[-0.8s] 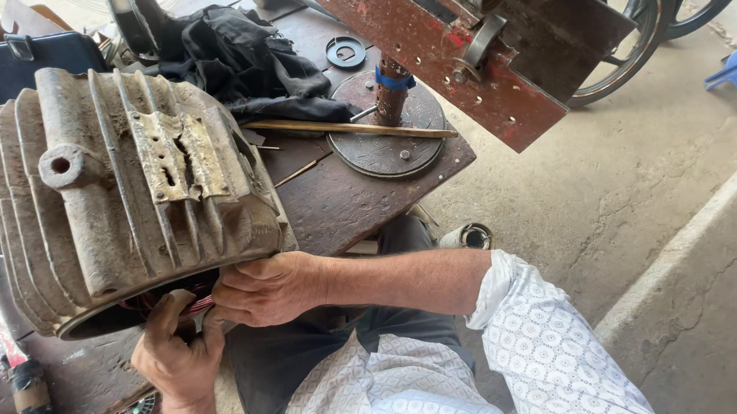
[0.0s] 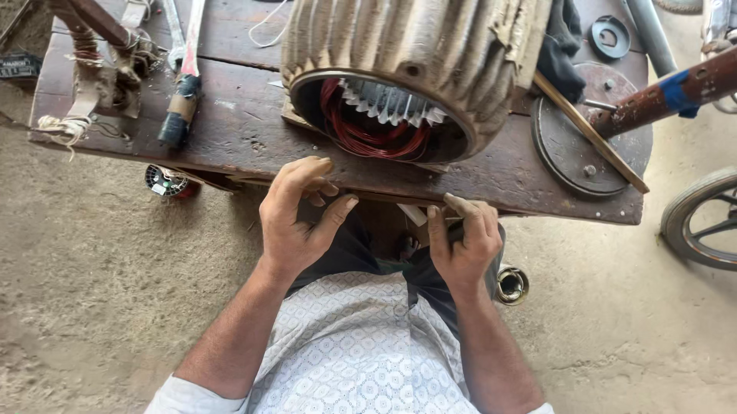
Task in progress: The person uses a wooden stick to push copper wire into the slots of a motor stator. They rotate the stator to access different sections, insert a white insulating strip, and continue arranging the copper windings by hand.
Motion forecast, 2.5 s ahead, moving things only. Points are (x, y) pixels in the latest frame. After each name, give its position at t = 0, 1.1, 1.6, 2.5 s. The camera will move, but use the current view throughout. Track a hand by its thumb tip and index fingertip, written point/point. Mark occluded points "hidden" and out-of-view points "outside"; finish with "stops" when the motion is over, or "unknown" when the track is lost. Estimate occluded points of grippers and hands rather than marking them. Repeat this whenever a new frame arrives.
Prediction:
left hand: (354, 200)/(325, 161) (337, 153)/(331, 143) (349, 165)/(342, 154) (349, 154)/(344, 151)
right hand: (432, 203)/(447, 194) (383, 198)/(416, 157) stops

